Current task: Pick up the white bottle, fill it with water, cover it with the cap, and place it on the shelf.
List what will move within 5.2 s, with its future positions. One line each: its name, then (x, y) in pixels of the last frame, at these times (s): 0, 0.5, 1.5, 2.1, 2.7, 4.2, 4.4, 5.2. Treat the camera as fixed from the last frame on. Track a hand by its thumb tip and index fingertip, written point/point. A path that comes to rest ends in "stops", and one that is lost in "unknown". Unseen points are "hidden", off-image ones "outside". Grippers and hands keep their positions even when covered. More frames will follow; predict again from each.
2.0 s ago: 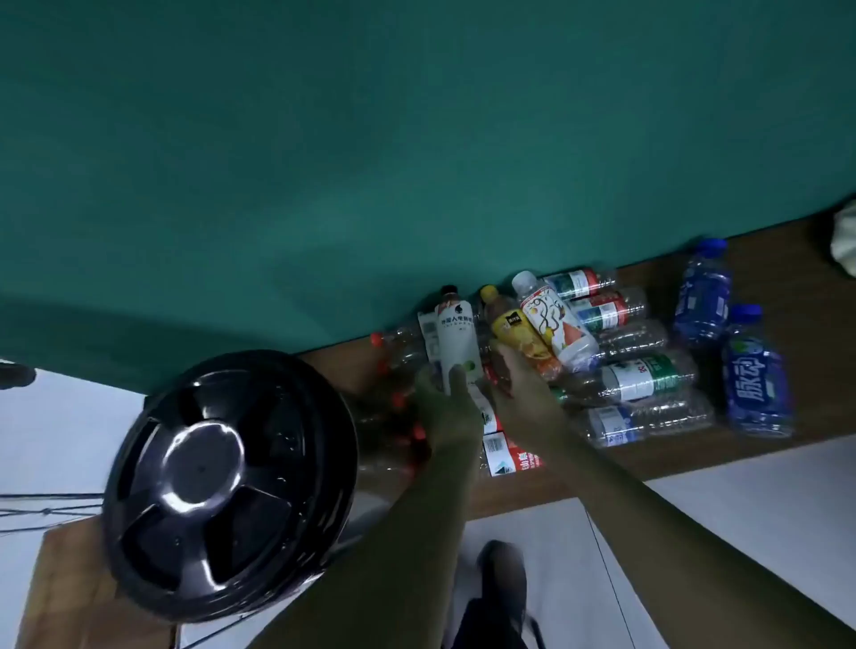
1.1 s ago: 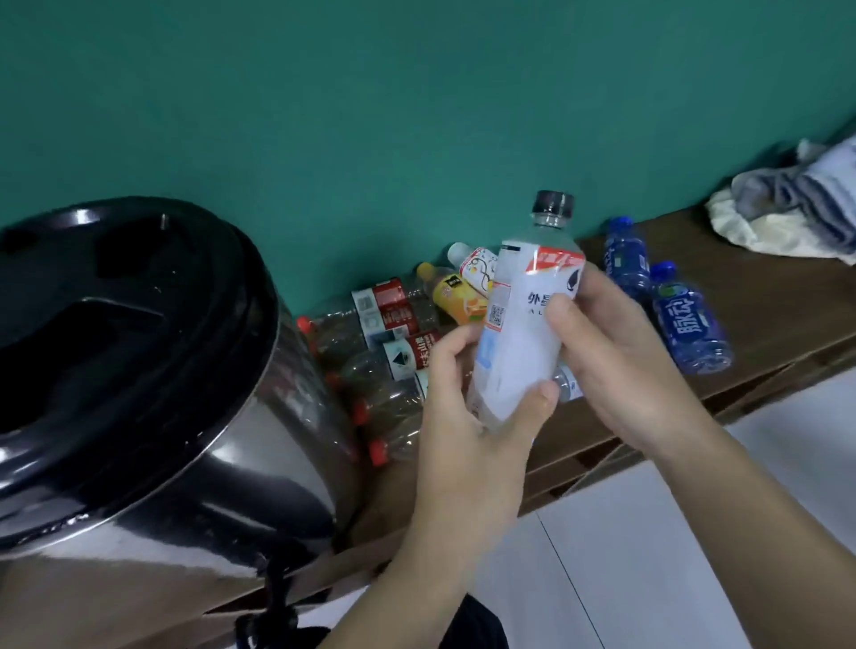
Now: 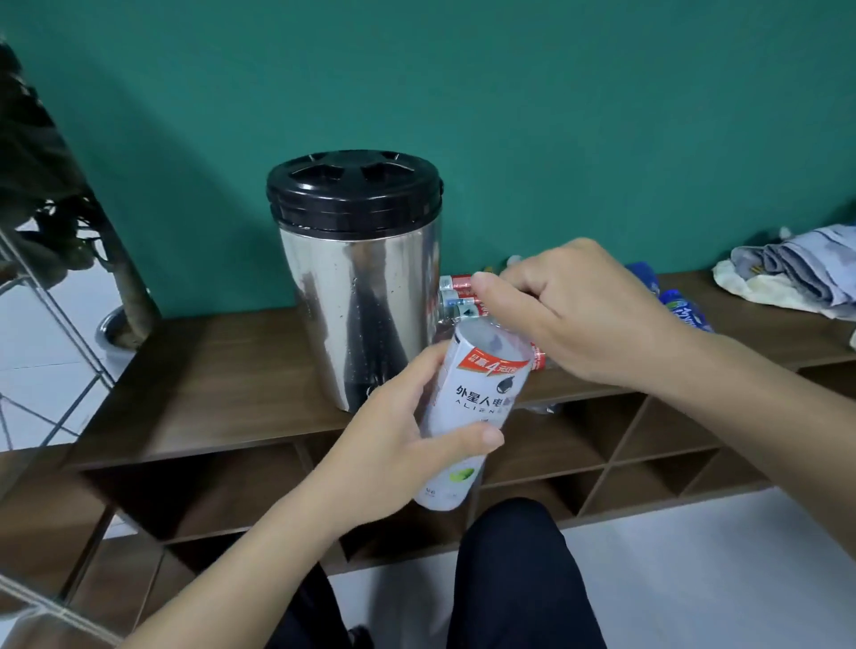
white-labeled plastic bottle: (471, 405) (449, 430) (430, 462) (411, 490) (395, 493) (375, 476) stops
black bottle cap: (515, 292) (475, 336) (452, 369) (437, 384) (440, 391) hidden hidden hidden
black dispenser tap lever: (372, 389) (372, 389) (372, 389) (372, 389) (372, 389) (398, 402) (388, 402) (389, 401)
left hand: (494, 431)/(484, 353) (462, 450)/(460, 381) (444, 480)/(444, 415) (425, 519)/(418, 461) (402, 520)/(400, 468) (393, 498)/(379, 455) stops
right hand: (478, 275)/(547, 316) (441, 307)/(527, 326) (446, 375)/(437, 374) (431, 399)/(424, 376) (432, 403)/(440, 383) (406, 384)/(392, 403) (390, 385)/(389, 404) (393, 384)/(394, 404)

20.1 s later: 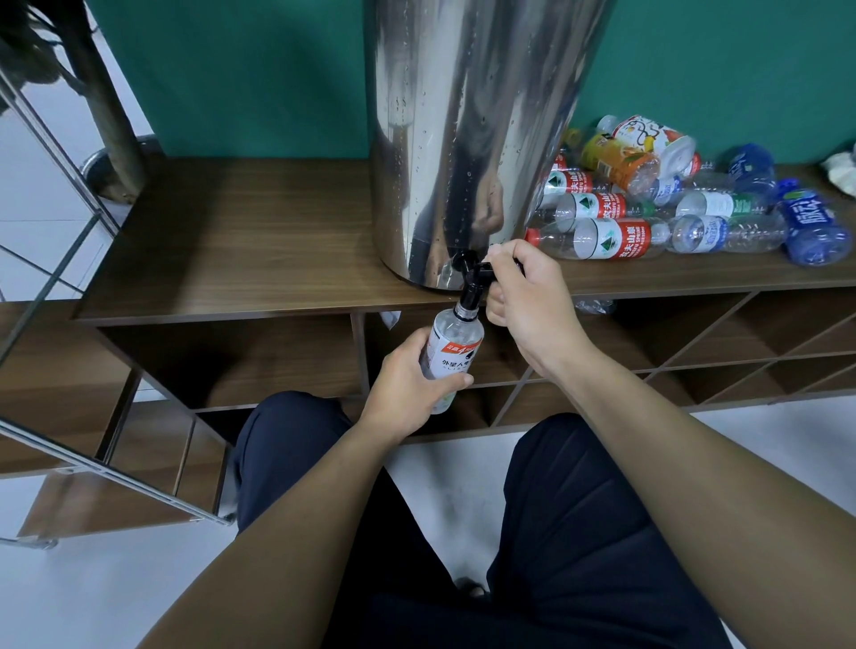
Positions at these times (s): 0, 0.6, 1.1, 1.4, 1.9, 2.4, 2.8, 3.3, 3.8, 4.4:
white-labeled plastic bottle: (451, 360) (451, 359) (453, 363) (455, 364) (456, 365) (457, 372) (453, 370) (390, 318) (309, 253) (253, 209)
black bottle cap: hidden hidden (520, 268) (520, 269) (519, 277) (525, 294) (477, 300) (398, 218) (294, 144) (226, 108)
black dispenser tap lever: (486, 272) (477, 254) (484, 255) stops
left hand: (472, 380)/(452, 340) (473, 379)/(451, 337) (475, 384)/(452, 342) (477, 384)/(454, 342) (478, 388)/(455, 342) (480, 396)/(456, 344) (481, 392)/(458, 339) (424, 341)/(396, 289) (340, 277)/(316, 227) (288, 219)/(254, 183)
right hand: (494, 251)/(488, 273) (476, 245)/(481, 252) (530, 275)/(528, 262) (523, 282)/(525, 255) (521, 287)/(523, 268) (527, 299)/(517, 279) (491, 307)/(467, 280) (413, 210)/(367, 195) (312, 134)/(261, 130) (232, 107)/(199, 108)

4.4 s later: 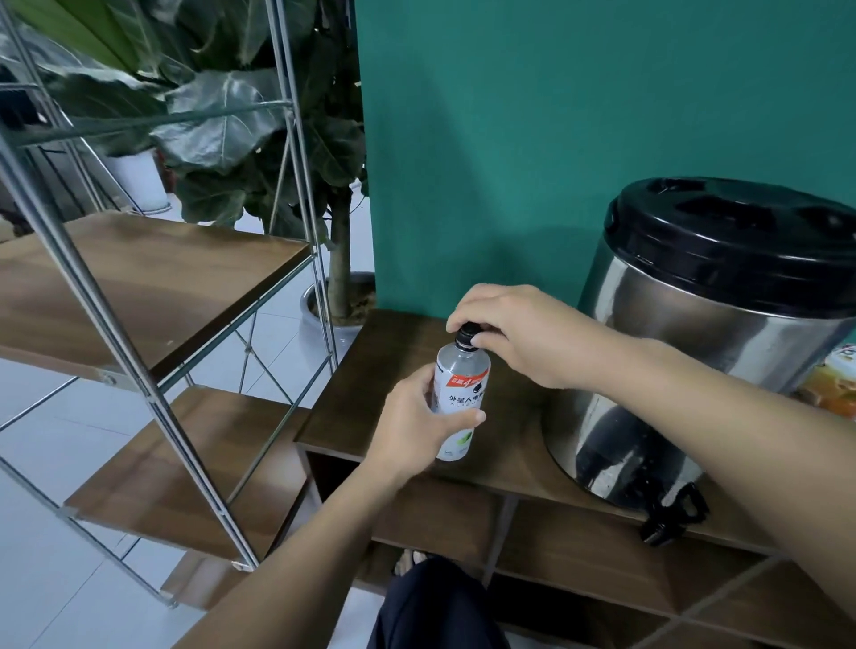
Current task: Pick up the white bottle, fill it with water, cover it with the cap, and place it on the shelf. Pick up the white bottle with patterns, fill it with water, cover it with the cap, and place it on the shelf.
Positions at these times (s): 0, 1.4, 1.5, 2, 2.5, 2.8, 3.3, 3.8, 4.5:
white-labeled plastic bottle: (459, 399) (452, 395) (452, 395) (452, 396) (450, 395) (452, 396) (450, 394) (437, 381) (403, 349)
black bottle cap: (469, 335) (455, 333) (453, 334) (453, 330) (451, 332) (452, 331) (454, 329) (439, 323) (416, 300)
left hand: (486, 414)/(463, 377) (469, 416)/(457, 375) (472, 414)/(455, 373) (471, 412)/(453, 372) (470, 411)/(453, 372) (472, 413)/(455, 374) (472, 412)/(451, 372) (458, 405)/(439, 364) (450, 382)/(426, 381)
right hand: (475, 336)/(451, 333) (448, 332)/(473, 336) (443, 332)/(487, 332) (444, 332)/(473, 339) (457, 334)/(446, 336) (434, 330)/(474, 330) (442, 331)/(449, 332) (432, 368)/(459, 362) (483, 373)/(480, 369)

